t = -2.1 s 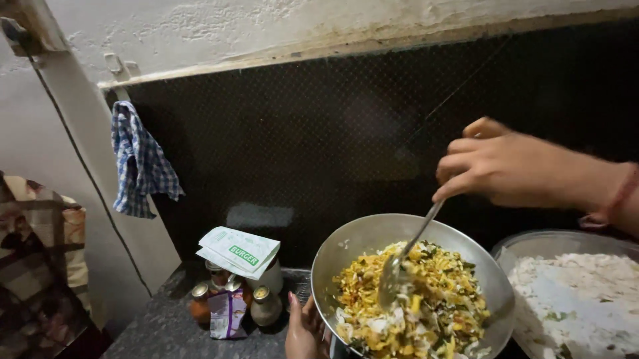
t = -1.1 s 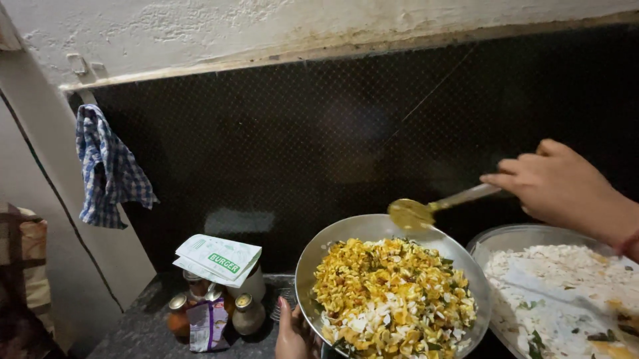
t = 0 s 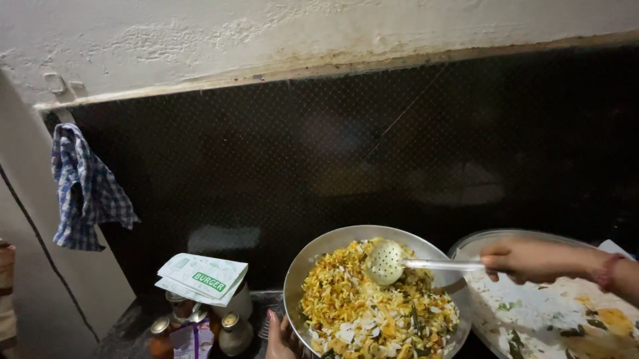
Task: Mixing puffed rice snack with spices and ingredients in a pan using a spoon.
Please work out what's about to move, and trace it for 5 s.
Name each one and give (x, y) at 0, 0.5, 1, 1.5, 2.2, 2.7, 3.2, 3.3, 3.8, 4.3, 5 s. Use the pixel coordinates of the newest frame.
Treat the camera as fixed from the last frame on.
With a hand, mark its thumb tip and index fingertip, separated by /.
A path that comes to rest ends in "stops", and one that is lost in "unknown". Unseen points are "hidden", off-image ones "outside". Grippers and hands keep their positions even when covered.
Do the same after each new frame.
metal slotted spoon: (424, 263) (472, 255) (410, 306) (431, 261) (389, 347) (413, 287) (422, 236) (432, 215) (344, 229) (393, 236) (389, 209)
left hand: (269, 312)/(302, 303) (270, 311)/(304, 301) (259, 312)/(295, 297) (265, 307)/(298, 293) (256, 311)/(290, 294) (261, 310)/(296, 291) (260, 310)/(291, 295) (261, 313)/(288, 300) (262, 314)/(288, 310) (257, 316)/(286, 308) (262, 319)/(296, 309)
right hand: (483, 261)/(499, 279) (537, 245)/(516, 235) (452, 306)/(433, 298) (493, 279)/(500, 292) (458, 356)/(452, 355) (457, 296)/(449, 285) (499, 237)/(473, 224) (499, 214)/(475, 203) (372, 205)/(362, 209) (431, 195)/(408, 204) (452, 186)/(426, 185)

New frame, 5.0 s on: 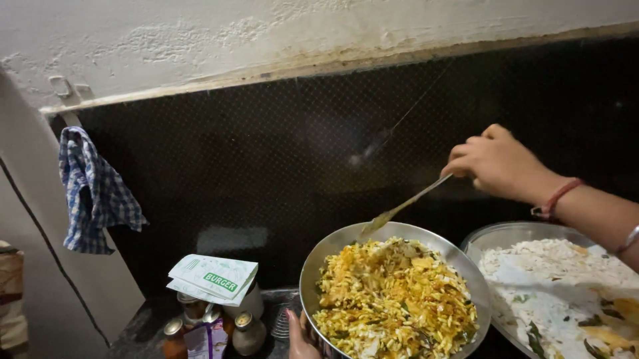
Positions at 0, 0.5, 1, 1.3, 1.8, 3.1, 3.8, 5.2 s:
metal slotted spoon: (409, 201) (378, 219) (400, 223) (432, 230) (391, 222) (439, 237) (459, 286) (409, 335)
right hand: (472, 177)/(446, 176) (398, 201)/(390, 203) (430, 181)/(409, 197) (476, 188)/(445, 199) (451, 197)/(424, 197) (493, 233)/(503, 243) (498, 290)/(478, 281) (472, 349)/(456, 343)

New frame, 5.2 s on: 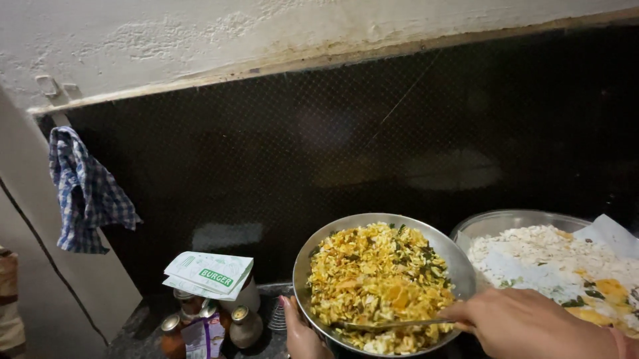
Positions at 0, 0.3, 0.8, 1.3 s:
metal slotted spoon: (404, 323) (443, 288) (409, 264) (477, 257)
right hand: (466, 334)/(450, 330) (477, 296)/(467, 291) (473, 256)/(457, 246) (538, 244)/(515, 237)

